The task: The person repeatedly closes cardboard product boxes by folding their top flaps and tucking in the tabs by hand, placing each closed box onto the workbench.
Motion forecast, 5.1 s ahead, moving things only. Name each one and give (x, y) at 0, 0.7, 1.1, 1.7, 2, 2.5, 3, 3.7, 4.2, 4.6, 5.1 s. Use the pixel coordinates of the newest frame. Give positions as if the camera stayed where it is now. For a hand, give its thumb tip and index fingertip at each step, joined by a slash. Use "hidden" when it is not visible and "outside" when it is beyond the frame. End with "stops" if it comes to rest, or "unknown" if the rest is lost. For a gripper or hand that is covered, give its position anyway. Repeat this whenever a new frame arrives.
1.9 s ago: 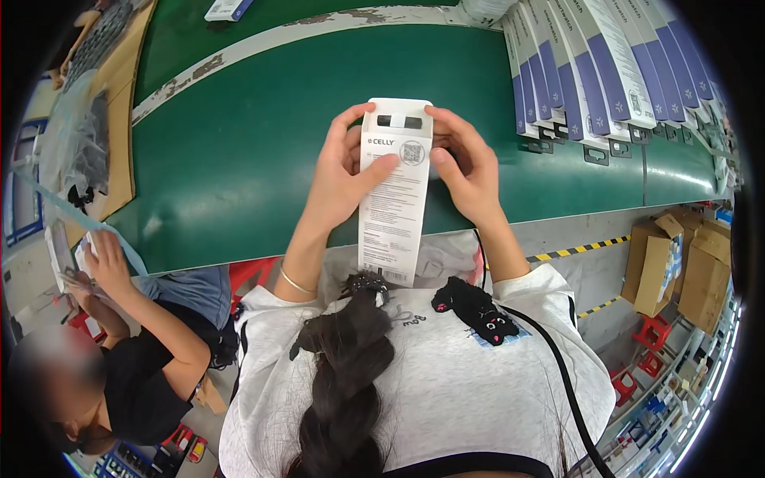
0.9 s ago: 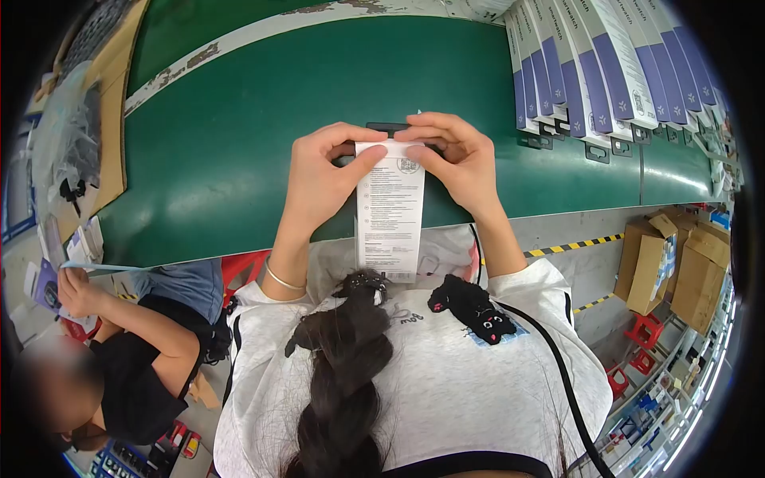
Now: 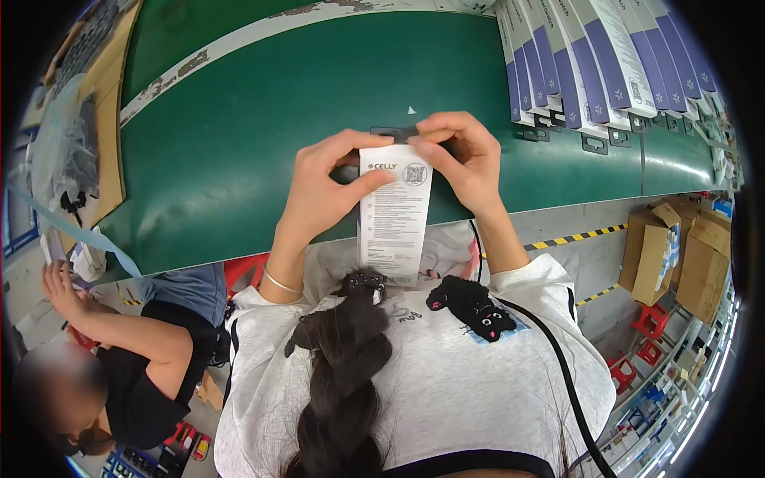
white and purple product box: (393, 213) (378, 224) (270, 97) (145, 34) (145, 34) (145, 34) (145, 34) hidden hidden hidden hidden
white and purple product box: hidden (142, 220) (142, 220) (174, 197) (374, 190) (387, 197) (395, 205) (398, 212) (387, 220) (385, 210) (373, 178)
left hand: (387, 166)/(385, 147) (365, 181)/(366, 156) (212, 96)/(174, 87) (162, 165)/(134, 170) (369, 157)/(321, 107) (388, 157)/(369, 127) (389, 144)/(385, 134) (394, 163)/(389, 149) (373, 181)/(370, 163) (366, 179)/(365, 146) (340, 145)/(330, 99)
right hand: (418, 148)/(420, 122) (401, 184)/(401, 140) (432, 127)/(444, 92) (406, 139)/(401, 124) (401, 149)/(399, 115) (405, 158)/(398, 127) (410, 148)/(407, 115) (422, 154)/(419, 136) (400, 181)/(394, 141) (402, 167)/(399, 114) (442, 118)/(436, 102)

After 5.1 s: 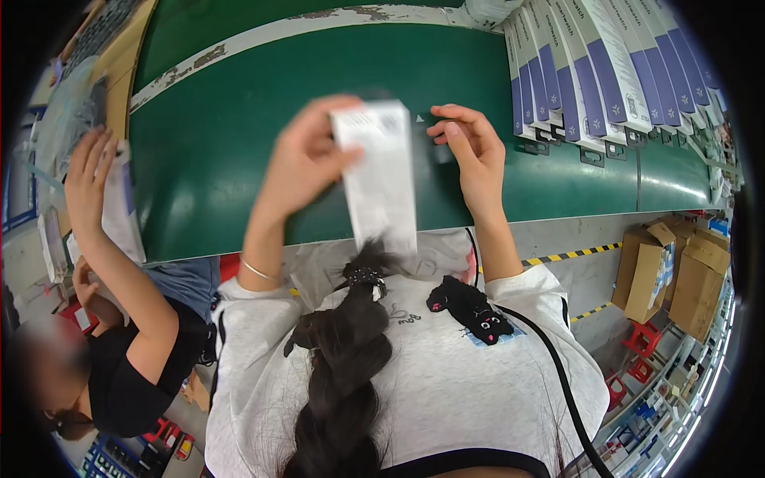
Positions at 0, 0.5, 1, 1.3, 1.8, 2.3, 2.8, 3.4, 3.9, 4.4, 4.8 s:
white and purple product box: (379, 182) outside hidden hidden hidden hidden hidden hidden hidden hidden hidden
white and purple product box: (122, 209) (122, 209) (258, 162) (385, 183) (382, 172) (383, 175) (384, 183) (391, 185) (394, 191) stops
left hand: (352, 145)/(345, 100) (127, 104)/(105, 101) (229, 111)/(210, 92) (378, 135)/(358, 94) (379, 135)/(357, 105) (375, 141)/(378, 131) (372, 137)/(379, 131) (377, 138)/(379, 124) (384, 145)/(383, 132) (387, 143)/(383, 143) (384, 141)/(382, 142)
right hand: (449, 126)/(444, 111) (441, 131)/(433, 119) (421, 143)/(415, 131) (416, 135)/(415, 111) (407, 131)/(398, 103) (406, 140)/(392, 108) (395, 146)/(384, 114) (408, 134)/(397, 97) (403, 140)/(400, 109) (407, 144)/(405, 118) (404, 144)/(405, 124)

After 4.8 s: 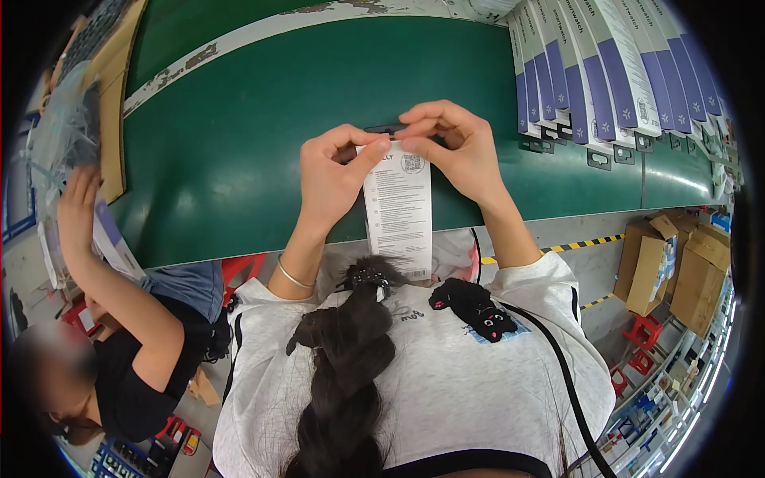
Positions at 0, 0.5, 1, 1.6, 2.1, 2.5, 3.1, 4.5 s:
left hand: (385, 142)/(382, 143) (378, 142)/(382, 134) (380, 141)/(385, 135) (395, 140)/(396, 137) (382, 167)/(388, 140) (378, 164)/(385, 146) (381, 173)/(364, 144) (378, 165)/(382, 148)
right hand: (405, 145)/(405, 124) (406, 148)/(409, 133) (410, 146)/(418, 136) (425, 139)/(433, 136) (424, 178)/(419, 150) (422, 179)/(417, 154) (421, 165)/(412, 143) (419, 160)/(409, 147)

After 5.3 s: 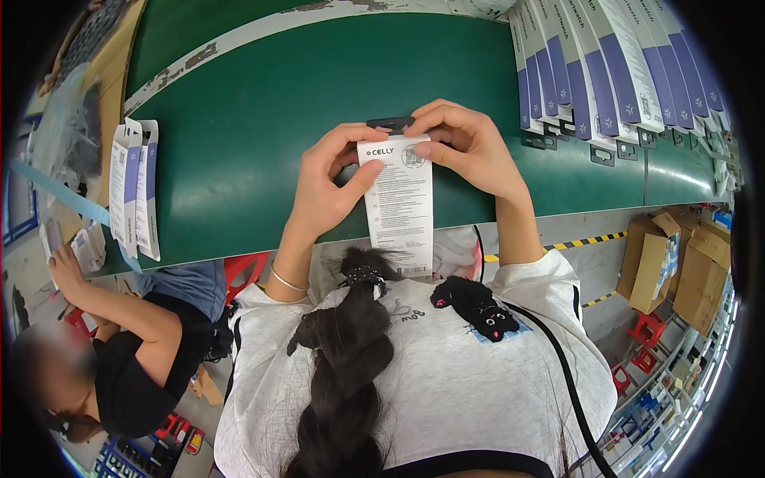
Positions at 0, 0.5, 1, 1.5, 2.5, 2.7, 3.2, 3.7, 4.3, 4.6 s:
white and purple product box: (398, 204) (398, 204) (398, 204) (394, 187) (339, 139) (346, 173) outside hidden hidden hidden
white and purple product box: (148, 192) (148, 192) (148, 192) (148, 192) (148, 192) (148, 192) (148, 192) (148, 192) (400, 94) (460, 78)
white and purple product box: (124, 194) (124, 194) (124, 194) (124, 194) (124, 194) (124, 194) (124, 194) (123, 190) (318, 108) (339, 120)

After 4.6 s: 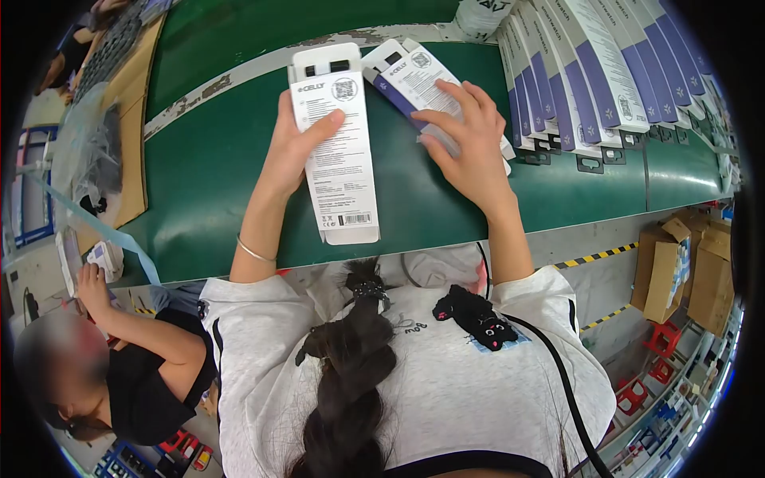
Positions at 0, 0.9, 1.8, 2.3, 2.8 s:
white and purple product box: (438, 105) (469, 110) stops
white and purple product box: (337, 149) (384, 216) (392, 230) (382, 235) (383, 236)
left hand: (346, 114)/(319, 94) (370, 177)/(352, 146) (384, 174)/(376, 170) (374, 197)/(368, 177) (367, 201)/(363, 182)
right hand: (437, 134)/(429, 116) (395, 190)/(373, 156) (399, 167)/(400, 153) (396, 196)/(388, 170) (396, 189)/(386, 174)

